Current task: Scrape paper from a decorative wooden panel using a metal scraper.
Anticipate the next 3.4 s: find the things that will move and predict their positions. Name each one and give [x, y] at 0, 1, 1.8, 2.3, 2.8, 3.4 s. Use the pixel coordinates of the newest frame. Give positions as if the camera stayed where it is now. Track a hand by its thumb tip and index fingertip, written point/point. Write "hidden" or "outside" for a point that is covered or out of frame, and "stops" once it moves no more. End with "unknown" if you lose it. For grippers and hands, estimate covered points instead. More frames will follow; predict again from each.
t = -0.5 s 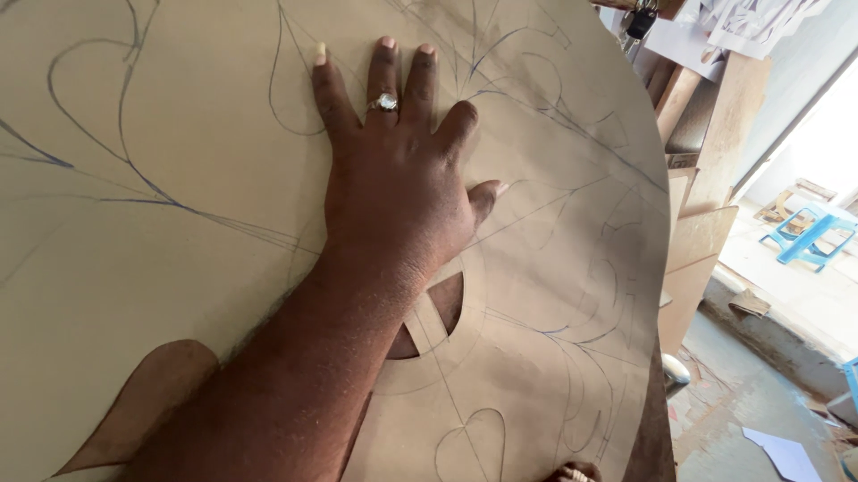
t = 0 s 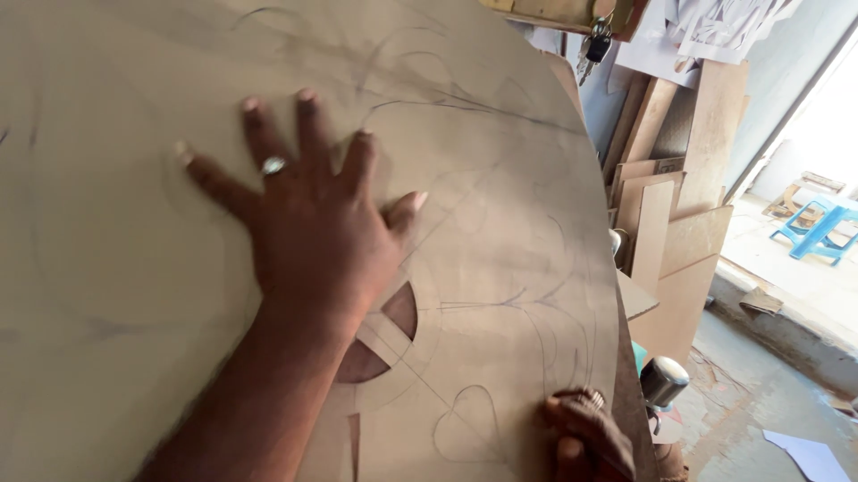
long metal scraper: hidden [595, 379] [585, 362] [588, 373] [591, 384] [654, 369]
left hand: [413, 210]/[367, 152] [439, 251]/[357, 148] [438, 251]/[350, 150] [440, 249]/[351, 148] [438, 249]/[352, 149] [435, 259]/[356, 157]

